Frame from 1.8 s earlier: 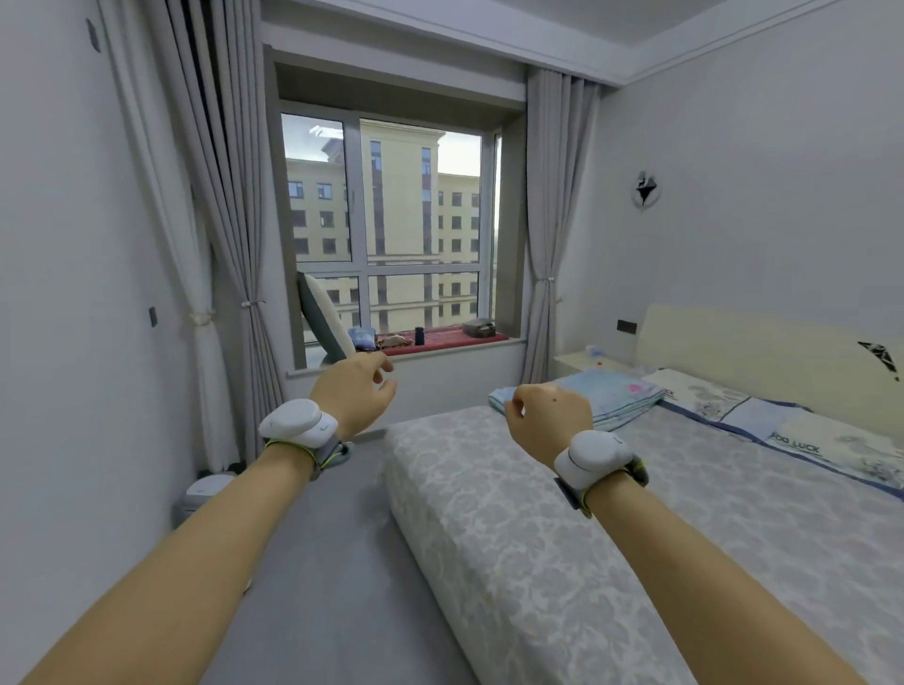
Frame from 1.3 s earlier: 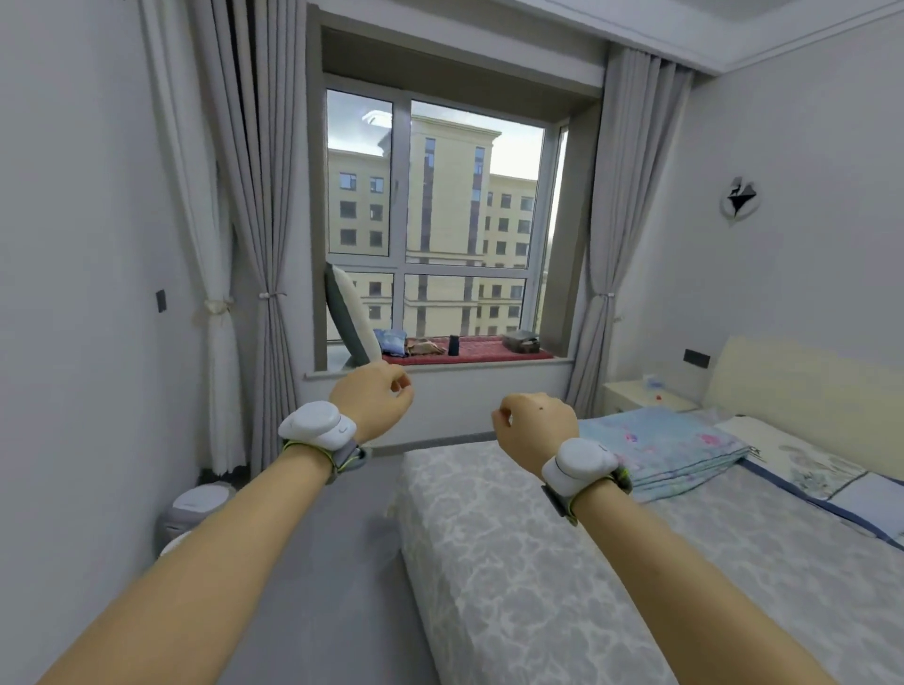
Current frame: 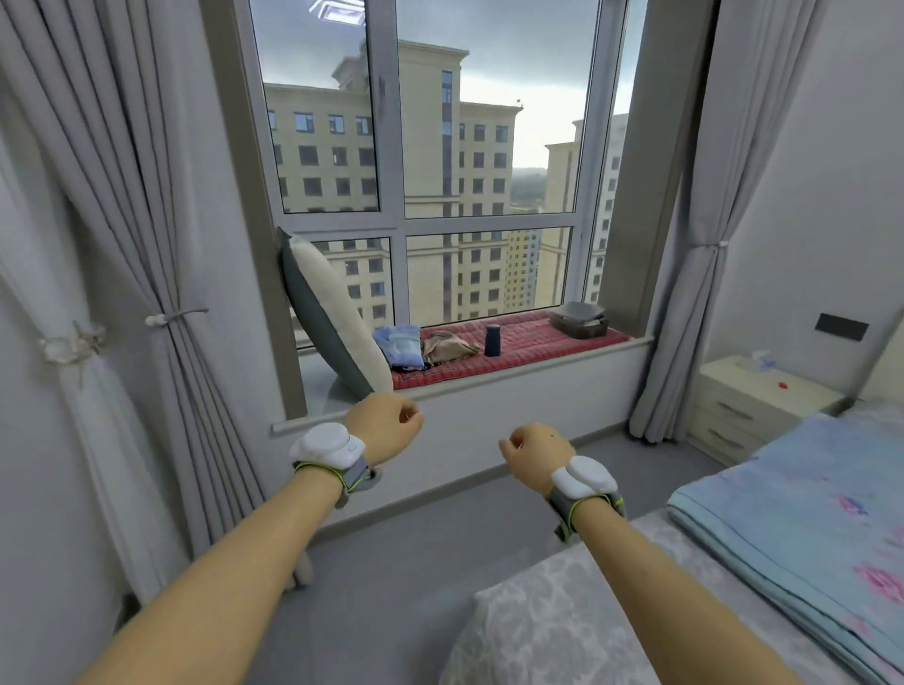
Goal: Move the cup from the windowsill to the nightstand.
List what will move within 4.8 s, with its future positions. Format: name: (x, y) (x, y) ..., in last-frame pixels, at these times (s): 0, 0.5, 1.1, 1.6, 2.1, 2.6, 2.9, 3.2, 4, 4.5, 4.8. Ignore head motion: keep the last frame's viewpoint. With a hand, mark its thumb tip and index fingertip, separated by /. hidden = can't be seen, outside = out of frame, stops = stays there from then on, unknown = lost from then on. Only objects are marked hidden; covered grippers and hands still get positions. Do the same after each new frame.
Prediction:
dark blue cup: (493, 340) (493, 340) (493, 340) (493, 340) (493, 340) (494, 340) (494, 345) (507, 336) (652, 320) (717, 322) (744, 325)
left hand: (419, 408)/(411, 427) (436, 333)/(427, 339) (452, 321)/(441, 321) (470, 321)/(469, 324) (494, 327)/(488, 330) (496, 333)/(496, 323) (494, 337)/(495, 333) (510, 328)/(511, 327) (655, 315)/(657, 310) (720, 316)/(726, 313) (746, 320)/(750, 318)
right hand: (506, 438)/(525, 457) (487, 356)/(494, 365) (489, 329)/(491, 333) (502, 325)/(506, 332) (527, 332)/(530, 338) (524, 332)/(526, 338) (529, 334)/(531, 338) (546, 327)/(547, 335) (674, 320)/(676, 327) (731, 323)/(737, 329) (754, 327)/(759, 333)

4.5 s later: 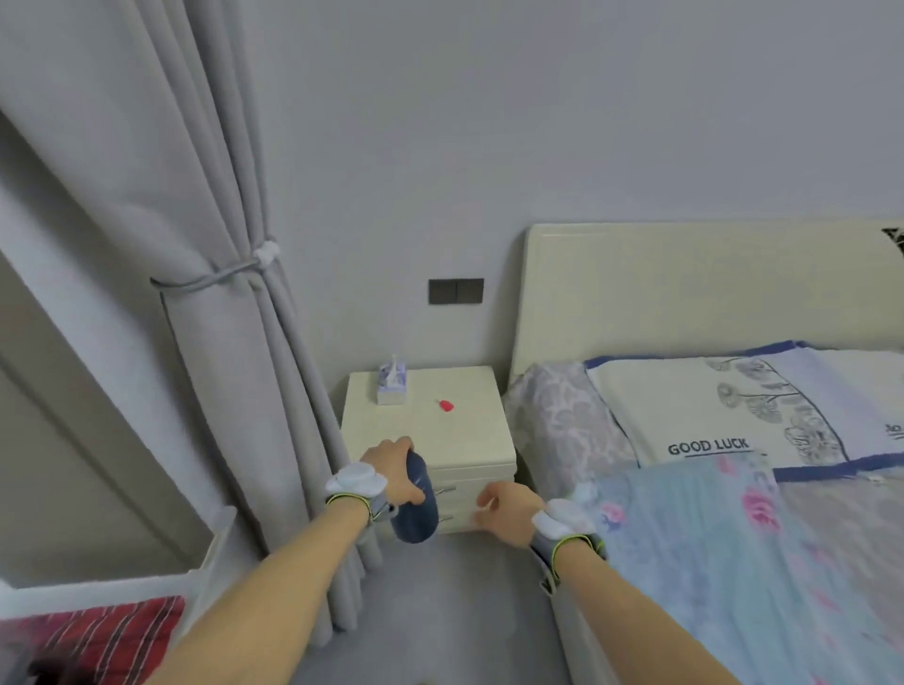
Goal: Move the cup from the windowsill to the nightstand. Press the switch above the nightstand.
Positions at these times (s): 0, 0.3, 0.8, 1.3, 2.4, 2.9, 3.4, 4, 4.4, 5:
dark blue cup: (415, 499) (432, 428) (434, 385) (430, 379) (424, 400) stops
left hand: (426, 497)/(411, 454) (438, 423)/(425, 398) (436, 382)/(427, 367) (428, 378)/(423, 367) (416, 401)/(417, 392) (420, 373)/(414, 370) (430, 307)/(429, 315) (446, 288)/(440, 295) stops
right hand: (471, 514)/(480, 504) (472, 442)/(477, 438) (470, 378)/(472, 379) (467, 364)/(465, 366) (452, 377)/(451, 381) (448, 353)/(452, 360) (462, 316)/(462, 319) (469, 305)/(470, 307) (467, 294)/(468, 294) (467, 292)/(467, 293)

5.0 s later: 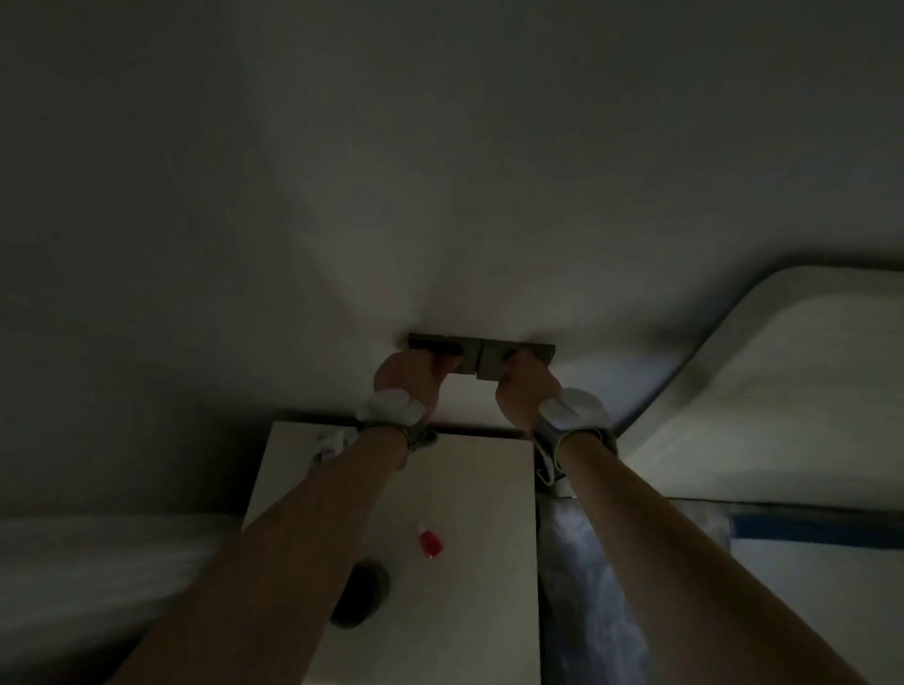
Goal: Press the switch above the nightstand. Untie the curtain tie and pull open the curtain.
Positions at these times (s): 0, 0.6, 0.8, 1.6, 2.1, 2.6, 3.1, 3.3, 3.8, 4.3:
left hand: (450, 352)/(438, 367) (452, 351)/(437, 372) (453, 348)/(437, 374) (415, 374)/(387, 420) (197, 435)/(150, 518) unknown
right hand: (506, 380)/(507, 366) (505, 393)/(503, 379) (504, 394)/(501, 384) (483, 413)/(483, 402) (314, 429)/(327, 426) outside unknown

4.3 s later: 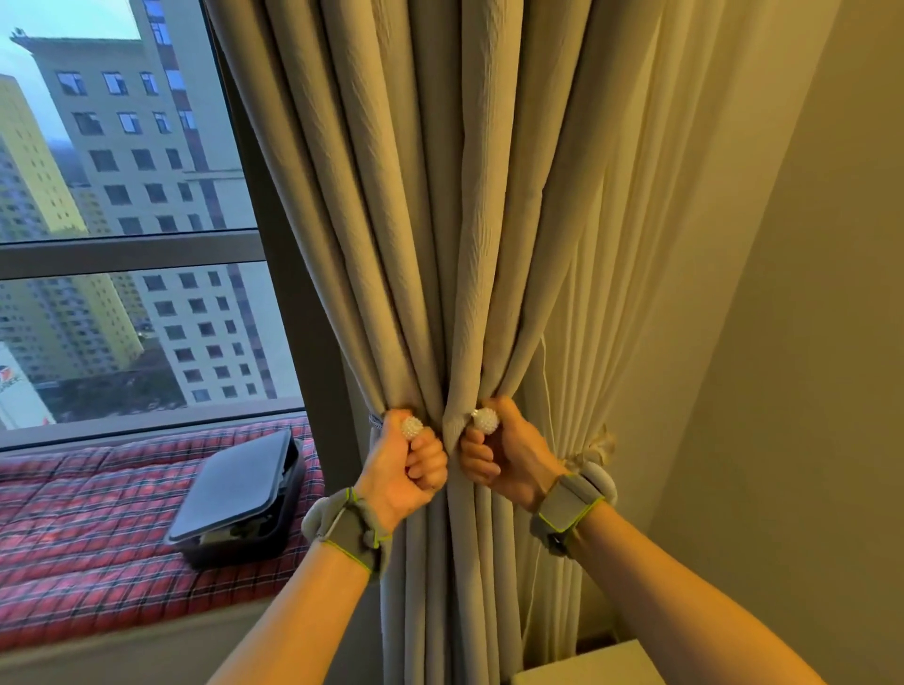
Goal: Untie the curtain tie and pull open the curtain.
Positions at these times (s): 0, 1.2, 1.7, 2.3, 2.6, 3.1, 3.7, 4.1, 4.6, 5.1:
gray rope curtain tie with ball ends: (477, 419) (666, 358) (736, 356) (744, 433) (727, 547) (659, 598) outside outside outside hidden
left hand: (423, 411)/(415, 446) (534, 453)/(538, 444) (722, 467)/(703, 434) (702, 448)/(706, 480) (720, 554)/(738, 565) (639, 601)/(654, 593) outside outside (549, 661)/(549, 667) (429, 588)/(438, 593)
right hand: (476, 401)/(479, 439) (646, 367)/(640, 395) (746, 369)/(772, 430) (890, 541)/(842, 531) (720, 634)/(701, 571) (676, 648)/(683, 649) outside outside (585, 640)/(584, 634) (391, 547)/(396, 546)

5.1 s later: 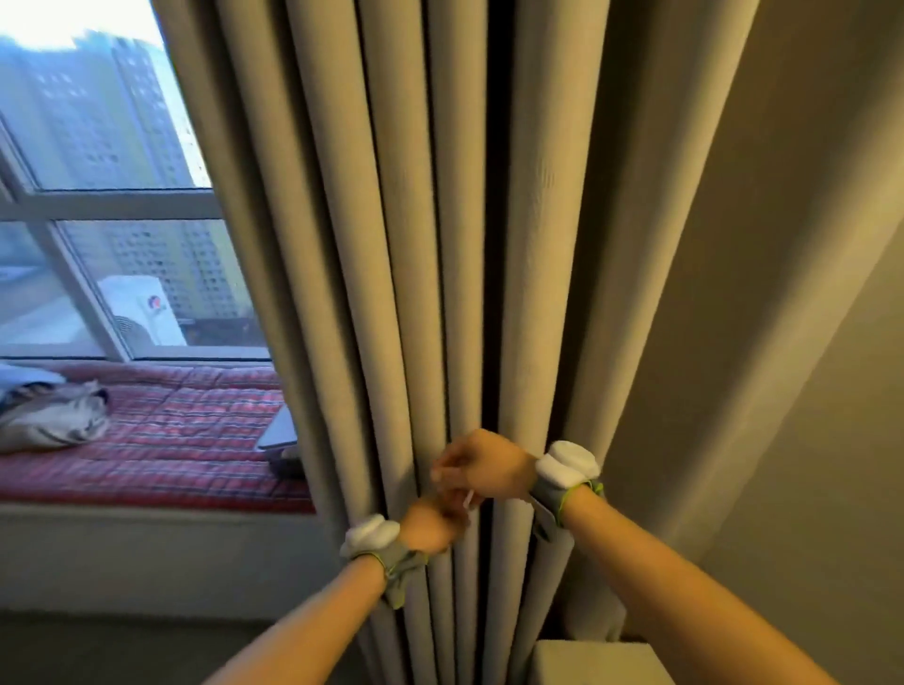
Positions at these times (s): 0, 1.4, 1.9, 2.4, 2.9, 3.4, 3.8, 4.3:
long gray curtain: (480, 311) (119, 203) outside outside outside outside outside outside
left hand: (463, 524)/(471, 530) outside outside outside outside outside outside outside
right hand: (432, 473)/(437, 476) outside outside outside outside outside outside outside

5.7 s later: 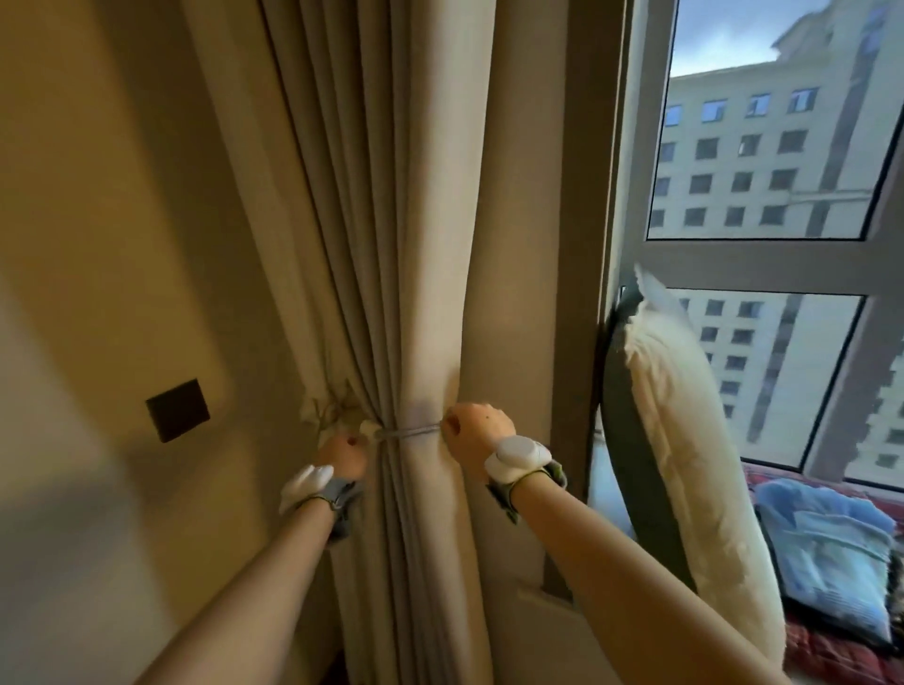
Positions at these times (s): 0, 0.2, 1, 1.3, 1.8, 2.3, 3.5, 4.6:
gray rope curtain tie with ball ends: (403, 432) (403, 432) (381, 433) (387, 439) (401, 439) (483, 449) (544, 569) (603, 532)
long gray curtain: (400, 311) (400, 311) (400, 311) (400, 311) (400, 311) (397, 330) (428, 365) (440, 408)
right hand: (454, 422)/(454, 442) (376, 423)/(379, 430) (361, 426)/(379, 431) (368, 433)/(384, 440) (384, 434)/(382, 448) (450, 401)/(448, 411) (552, 569)/(545, 529) (597, 529)/(594, 538)

